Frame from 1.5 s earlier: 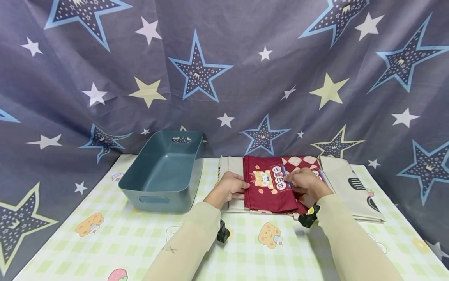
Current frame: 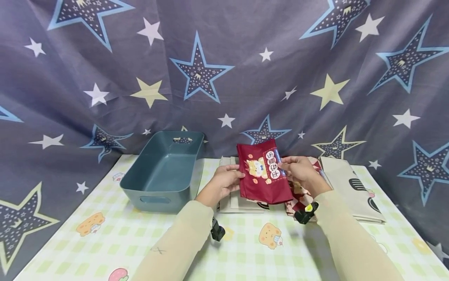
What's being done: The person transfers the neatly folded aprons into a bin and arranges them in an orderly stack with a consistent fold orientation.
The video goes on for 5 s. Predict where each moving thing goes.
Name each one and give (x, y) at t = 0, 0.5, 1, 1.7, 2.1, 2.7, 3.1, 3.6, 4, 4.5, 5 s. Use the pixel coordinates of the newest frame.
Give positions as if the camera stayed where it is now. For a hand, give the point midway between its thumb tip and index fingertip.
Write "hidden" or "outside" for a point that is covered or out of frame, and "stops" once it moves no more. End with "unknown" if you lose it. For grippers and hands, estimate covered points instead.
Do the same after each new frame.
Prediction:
dark red folded apron with cartoon dog: (264, 172) (255, 163) (245, 157) (224, 157) (209, 157) (194, 156) (184, 156) (173, 156) (170, 156) (169, 180) (169, 180)
left hand: (237, 170) (228, 163) (219, 155) (197, 153) (183, 151) (169, 150) (161, 148) (151, 146) (148, 146) (143, 146) (146, 150)
right hand: (272, 163) (265, 155) (258, 149) (238, 147) (226, 149) (210, 147) (202, 146) (197, 140) (195, 140) (197, 145) (200, 146)

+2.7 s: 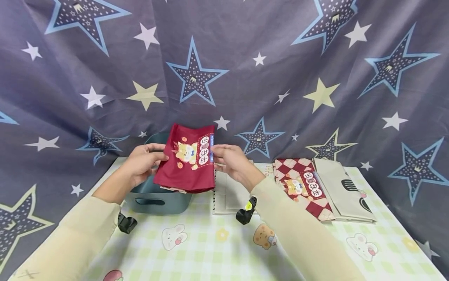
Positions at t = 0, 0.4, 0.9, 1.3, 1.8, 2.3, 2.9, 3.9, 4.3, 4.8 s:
dark red folded apron with cartoon dog: (188, 157) (178, 157) (167, 156) (164, 156) (163, 178) stops
left hand: (165, 152) (157, 149) (147, 148) (144, 148) (139, 148) (142, 152) (150, 154) (177, 155) (191, 154) (211, 159)
right hand: (205, 149) (197, 148) (193, 142) (191, 142) (192, 147) (195, 148) (202, 147) (225, 154) (240, 158) (249, 164)

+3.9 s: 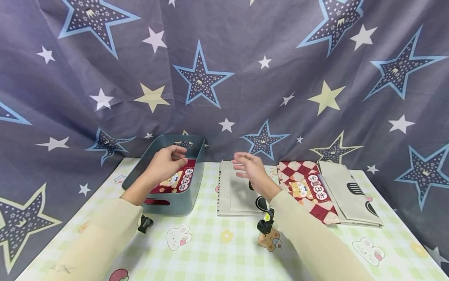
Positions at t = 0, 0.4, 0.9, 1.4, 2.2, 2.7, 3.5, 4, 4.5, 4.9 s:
beige folded apron with black utensil print: (240, 188) (240, 188) (240, 188) (240, 188) (239, 184) (240, 185) (242, 184) (243, 182) (244, 176) (242, 170)
left hand: (182, 156) (197, 155) (216, 160) (223, 168) (216, 180) (217, 185) (221, 181) (223, 177) (222, 171) (219, 164)
right hand: (229, 155) (245, 159) (254, 166) (256, 171) (255, 180) (255, 182) (253, 182) (254, 177) (255, 170) (253, 162)

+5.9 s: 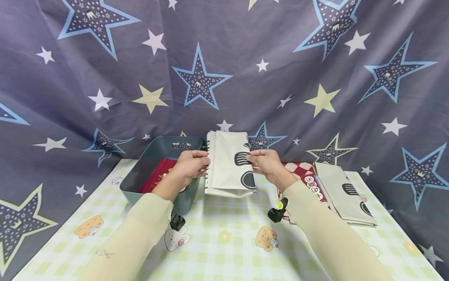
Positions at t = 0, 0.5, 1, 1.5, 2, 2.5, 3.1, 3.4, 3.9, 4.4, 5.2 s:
beige folded apron with black utensil print: (229, 162) (216, 161) (200, 157) (185, 154) (171, 158) (174, 176) stops
left hand: (204, 157) (192, 154) (179, 151) (163, 146) (152, 148) (144, 150) (152, 154) (154, 155) (167, 156) (183, 156) (213, 155)
right hand: (241, 156) (229, 154) (214, 148) (200, 145) (187, 150) (190, 154) (194, 155) (199, 154) (215, 153) (236, 157) (267, 161)

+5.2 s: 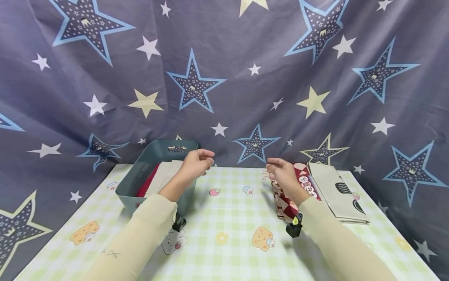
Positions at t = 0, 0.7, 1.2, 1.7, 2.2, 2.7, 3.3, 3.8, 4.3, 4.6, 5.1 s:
red and cream checkered folded apron: (303, 187) (303, 187) (303, 187) (303, 187) (297, 191) (296, 190) (295, 191) (295, 191) (294, 191) (293, 191) (291, 188)
left hand: (208, 158) (230, 173) (241, 180) (253, 184) (264, 188) (271, 191) stops
right hand: (262, 162) (283, 167) (299, 171) (306, 175) (307, 184) (306, 187) (305, 188) (304, 188) (303, 187) (301, 185) (298, 179)

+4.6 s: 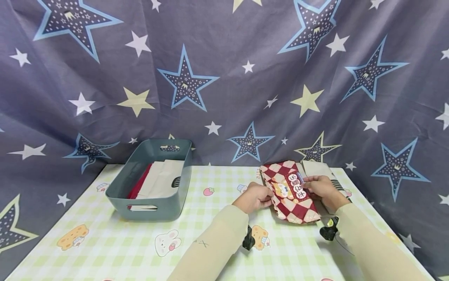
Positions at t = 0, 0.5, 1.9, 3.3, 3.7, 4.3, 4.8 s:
red and cream checkered folded apron: (288, 190) (286, 188) (258, 175) (225, 167) (211, 167) (188, 169) (174, 170)
left hand: (266, 193) (266, 190) (234, 175) (200, 166) (184, 166) (163, 167) (149, 168)
right hand: (295, 183) (292, 178) (268, 166) (238, 158) (225, 158) (203, 158) (192, 160)

